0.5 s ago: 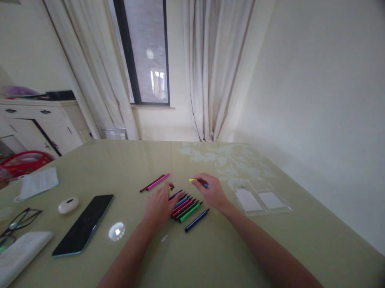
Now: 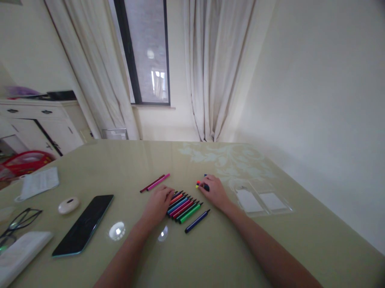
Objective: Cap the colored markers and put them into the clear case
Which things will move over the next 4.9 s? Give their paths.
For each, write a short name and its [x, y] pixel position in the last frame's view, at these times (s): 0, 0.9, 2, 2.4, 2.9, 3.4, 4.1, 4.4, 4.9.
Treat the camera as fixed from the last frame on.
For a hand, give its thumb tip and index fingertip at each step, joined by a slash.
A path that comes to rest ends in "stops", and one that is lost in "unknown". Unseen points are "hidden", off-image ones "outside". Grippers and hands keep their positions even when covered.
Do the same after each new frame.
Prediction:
pink marker: [159, 182] [184, 188] [165, 195] stops
brown marker: [152, 183] [152, 183] [158, 178] [160, 182] [186, 191] [168, 191] [162, 185] [165, 188] [153, 206]
orange marker: [177, 198] [177, 198] [177, 198] [177, 198] [177, 198] [177, 198] [177, 198] [177, 198] [170, 210]
pink marker cap: [167, 176] [192, 185] [200, 186] hidden hidden hidden hidden [201, 188] [201, 188]
brown marker cap: [162, 177] [162, 177] [161, 176] [165, 178] [192, 191] [194, 181] [201, 183] stops
left hand: [173, 191]/[175, 194] [179, 190]/[178, 191] [156, 184]/[158, 182] [152, 185]/[153, 187] [182, 195]/[181, 194] [177, 189]/[169, 197] [160, 186]/[160, 183] [162, 186]/[163, 185] [206, 216]/[201, 193]
right hand: [199, 186]/[201, 188] [188, 187]/[188, 189] [199, 185]/[200, 187] [198, 182]/[198, 181] [185, 193]/[182, 192] [193, 182]/[190, 182] [201, 182]/[201, 184] [206, 178]/[204, 180] [231, 191]/[228, 190]

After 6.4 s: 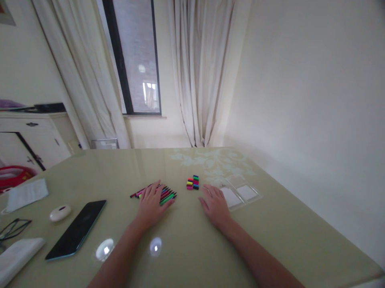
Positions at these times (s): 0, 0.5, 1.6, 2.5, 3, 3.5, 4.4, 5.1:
pink marker: hidden hidden [149, 189] [179, 189] [184, 193] [184, 204] [186, 209] [186, 209]
brown marker: [138, 193] [138, 193] [138, 193] [138, 193] [138, 193] [142, 190] [145, 187] [183, 190]
pink marker cap: [189, 188] [189, 188] [192, 191] [194, 188] [193, 193] [196, 199] [196, 207] [196, 207]
brown marker cap: [189, 186] [189, 186] [189, 186] [189, 186] [189, 186] [189, 186] [190, 187] [198, 191]
left hand: [170, 197]/[165, 185] [144, 187]/[146, 186] [145, 191]/[143, 192] [173, 194]/[174, 192] [177, 196]/[179, 194] [152, 182]/[156, 182] [141, 188]/[141, 190] [175, 194]/[177, 192]
right hand: [202, 197]/[200, 189] [192, 194]/[190, 185] [192, 191]/[191, 192] [193, 190]/[194, 187] [191, 196]/[191, 193] [195, 200]/[196, 200] [190, 187]/[190, 188] [199, 192]/[200, 190]

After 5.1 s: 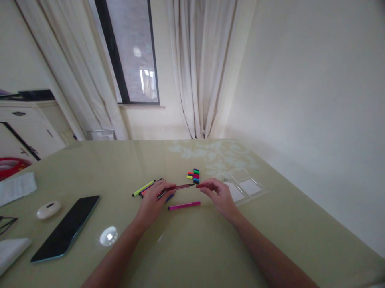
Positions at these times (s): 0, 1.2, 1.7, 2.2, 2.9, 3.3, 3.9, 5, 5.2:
yellow marker: [144, 188] [144, 188] [149, 184] [148, 185] [180, 187] [186, 193] [188, 197] [192, 220] [192, 220]
brown marker: [182, 186] [184, 193] [186, 208] stops
yellow marker cap: [189, 177] [189, 177] [189, 177] [189, 178] [198, 187] [196, 191] [196, 194] [206, 218] [206, 218]
brown marker cap: [199, 186] [195, 191] [198, 205] stops
left hand: [174, 190]/[176, 187] [171, 187]/[174, 187] [143, 185]/[145, 187] [144, 186]/[146, 189] [173, 190]/[175, 189] [178, 195]/[181, 195] [184, 198]/[187, 199] [166, 186]/[169, 186] [146, 185]/[146, 187]
right hand: [200, 187]/[201, 185] [197, 191]/[196, 191] [193, 179]/[191, 177] [192, 179]/[191, 179] [198, 189]/[198, 185] [195, 194]/[195, 190] [193, 196]/[193, 195] [195, 185]/[193, 184] [200, 185]/[200, 185]

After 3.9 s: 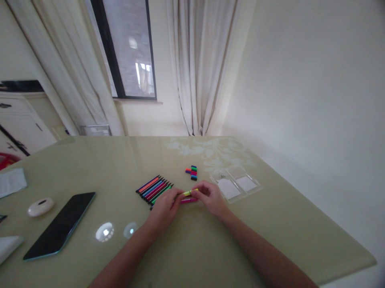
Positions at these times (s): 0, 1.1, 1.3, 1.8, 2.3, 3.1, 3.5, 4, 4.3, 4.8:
yellow marker: [186, 194] [189, 216] stops
dark purple marker: hidden hidden [152, 180] [150, 180] [178, 182] [185, 188] [185, 191] [186, 205] stops
orange marker: [149, 186] [149, 186] [149, 186] [149, 186] [149, 186] [149, 186] [149, 186] [151, 184] [152, 185] [153, 177]
yellow marker cap: [194, 191] [203, 214] stops
dark purple marker cap: [194, 179] [192, 181] [197, 180] [195, 183] [196, 181] [199, 187] [198, 188] [198, 203] stops
orange marker cap: [188, 170] [188, 170] [188, 170] [188, 170] [188, 170] [188, 170] [188, 170] [188, 170] [188, 170] [196, 186]
left hand: [182, 195]/[185, 196] [163, 183]/[166, 182] [143, 182]/[143, 183] [142, 181]/[143, 181] [169, 185]/[173, 184] [173, 188]/[177, 188] [176, 191]/[179, 191] [146, 181]/[146, 184] [148, 183]/[149, 185] [147, 179]/[149, 181]
right hand: [191, 192]/[191, 192] [192, 182]/[191, 181] [198, 182]/[197, 181] [195, 185]/[194, 183] [196, 184]/[195, 181] [193, 188]/[192, 187] [193, 189]/[192, 188] [194, 180]/[193, 183] [188, 169]/[188, 171] [194, 186]/[194, 185]

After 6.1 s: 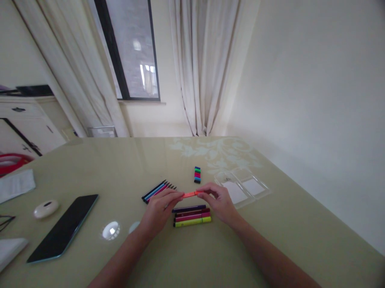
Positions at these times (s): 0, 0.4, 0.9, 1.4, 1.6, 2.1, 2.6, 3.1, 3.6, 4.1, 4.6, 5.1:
orange marker: [190, 194] [185, 205] [188, 208] stops
black marker: [153, 190] [153, 190] [153, 190] [155, 189] [156, 187] [171, 182] [183, 191] [187, 196] [192, 199] [187, 202] stops
light blue marker: [155, 191] [155, 191] [155, 191] [155, 191] [155, 191] [155, 191] [155, 191] [155, 191] [155, 191] [160, 189] [163, 183] [180, 192]
orange marker cap: [198, 193] [200, 202] [201, 205] stops
black marker cap: [197, 182] [197, 182] [197, 182] [199, 185] [199, 186] [201, 183] [200, 187] [201, 193] [199, 197] stops
light blue marker cap: [197, 179] [197, 179] [197, 179] [197, 179] [197, 179] [197, 179] [197, 179] [197, 179] [197, 179] [200, 182] [202, 186] [197, 189]
left hand: [180, 197]/[185, 194] [163, 186]/[163, 187] [150, 186]/[152, 187] [152, 186]/[152, 190] [150, 188]/[152, 190] [163, 185]/[165, 184] [173, 192]/[176, 192] [178, 197]/[181, 197] [181, 201]/[184, 200] [155, 187]/[156, 188] [157, 186]/[158, 186] [175, 192]/[176, 192]
right hand: [197, 194]/[196, 192] [201, 201]/[199, 201] [200, 185]/[196, 180] [203, 187]/[199, 185] [202, 187]/[199, 187] [202, 185]/[199, 183] [200, 189]/[196, 186] [199, 193]/[196, 192] [199, 189]/[196, 184] [199, 188]/[197, 187] [202, 188]/[200, 184] [198, 191]/[197, 188]

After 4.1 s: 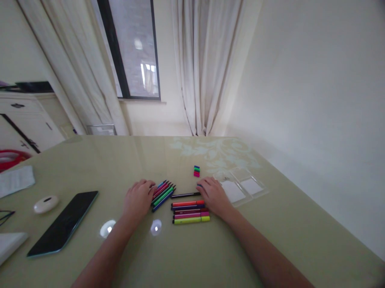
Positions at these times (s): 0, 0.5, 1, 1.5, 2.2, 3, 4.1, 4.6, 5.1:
light blue marker: [160, 186] [163, 180] [180, 189] [188, 193] [195, 202] [188, 204] stops
magenta marker: [161, 189] [161, 189] [161, 189] [161, 189] [161, 189] hidden [183, 188] [188, 192] [184, 196]
light blue marker cap: [199, 182] [201, 184] [196, 187] [196, 191] [201, 202] stops
magenta marker cap: [197, 175] [197, 175] [197, 175] [197, 175] [196, 175] [201, 185] [199, 184] [200, 191] [197, 192]
left hand: [155, 185]/[156, 186] [157, 184]/[158, 184] [175, 190]/[176, 190] [180, 194]/[182, 194] [186, 201]/[189, 201] [175, 193]/[177, 194] [175, 191]/[176, 189] [179, 194]/[181, 194] [168, 188]/[165, 191]
right hand: [198, 187]/[196, 186] [202, 187]/[199, 183] [198, 189]/[196, 186] [198, 191]/[198, 191] [198, 180]/[194, 175] [201, 186]/[199, 187] [198, 186]/[196, 184] [196, 192]/[195, 191] [198, 191]/[194, 191]

